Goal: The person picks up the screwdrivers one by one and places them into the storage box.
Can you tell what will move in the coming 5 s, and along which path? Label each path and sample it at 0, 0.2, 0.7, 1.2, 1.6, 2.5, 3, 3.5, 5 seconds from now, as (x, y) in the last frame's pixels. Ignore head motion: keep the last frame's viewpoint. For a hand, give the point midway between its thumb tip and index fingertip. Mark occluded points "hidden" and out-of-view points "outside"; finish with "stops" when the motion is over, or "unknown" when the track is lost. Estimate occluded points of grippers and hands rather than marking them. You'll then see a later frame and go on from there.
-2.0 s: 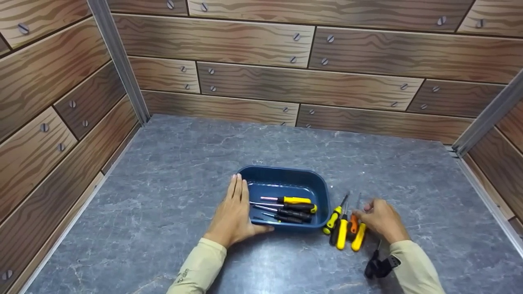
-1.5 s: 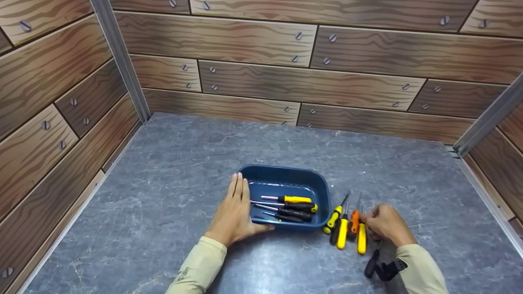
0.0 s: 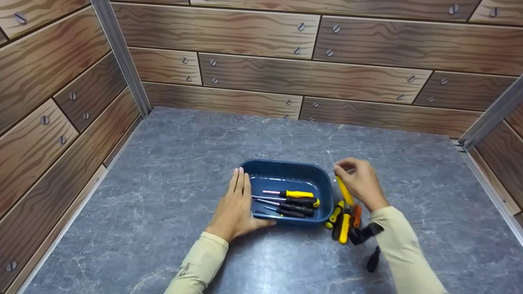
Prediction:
yellow-handled screwdriver: (342, 185) (327, 179) (295, 172) (286, 180) (280, 186) (292, 189) stops
orange-handled screwdriver: (358, 211) (358, 211) (358, 211) (358, 211) (358, 211) (358, 211) (358, 211) (358, 215) (310, 162)
right hand: (339, 170) (324, 167) (298, 174) (289, 185) (288, 190) (341, 172) (366, 208) (362, 213) (315, 168)

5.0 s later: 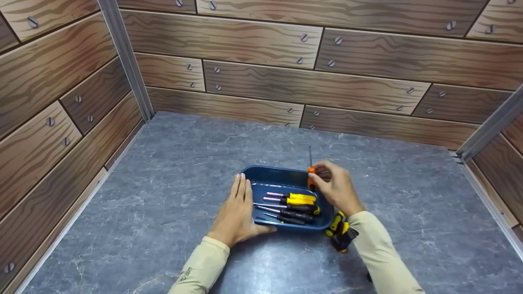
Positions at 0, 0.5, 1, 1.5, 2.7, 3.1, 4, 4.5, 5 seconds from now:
orange-handled screwdriver: (311, 170) (298, 181) (291, 188) stops
yellow-handled screwdriver: (346, 228) (346, 228) (346, 228) (346, 228) (346, 228) (346, 228) (349, 230) (358, 219) (340, 191)
right hand: (316, 176) (303, 186) (297, 191) (298, 191) (340, 176) (357, 209) (353, 224) (359, 208) (341, 181)

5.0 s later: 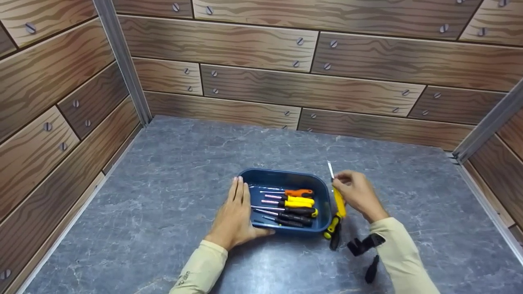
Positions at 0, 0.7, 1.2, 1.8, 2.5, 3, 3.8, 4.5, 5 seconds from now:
yellow-handled screwdriver: (337, 193) (292, 192) (292, 194) (296, 194) stops
yellow and black screwdriver: (335, 220) (335, 220) (335, 220) (335, 220) (335, 220) (335, 220) (336, 218) (339, 216) (344, 208)
right hand: (338, 183) (296, 193) (296, 197) (301, 195) (304, 195) (336, 180) (345, 219) (345, 216) (350, 207)

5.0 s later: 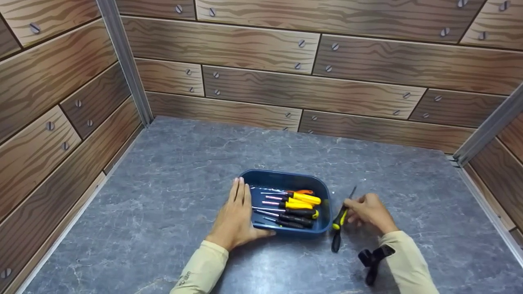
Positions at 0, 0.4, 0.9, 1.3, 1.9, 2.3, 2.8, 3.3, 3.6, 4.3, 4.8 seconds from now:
yellow and black screwdriver: (344, 210) (346, 188) (315, 177) (296, 191) (291, 201) (291, 202) (296, 201) stops
small black screwdriver: (337, 235) (337, 235) (337, 235) (337, 235) (337, 235) (337, 235) (337, 235) (337, 235) (337, 236) (346, 208) (320, 192)
right hand: (350, 209) (350, 186) (319, 179) (302, 195) (299, 204) (299, 203) (320, 195) (349, 216) (344, 234) (350, 205) (324, 193)

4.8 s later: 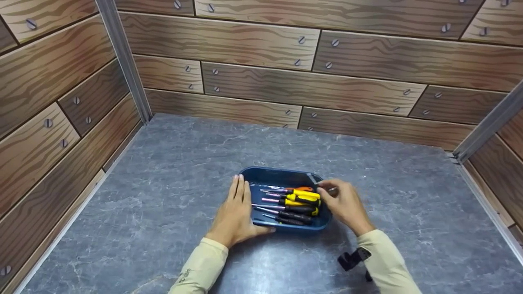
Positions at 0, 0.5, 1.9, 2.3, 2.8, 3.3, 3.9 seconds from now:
small black screwdriver: (320, 189) (293, 205) (296, 210) stops
small black screwdriver: (373, 267) (373, 267) (373, 267) (373, 267) (375, 267) (370, 246) hidden
right hand: (323, 190) (300, 205) (328, 191) (368, 219) (376, 261) (372, 242) unknown

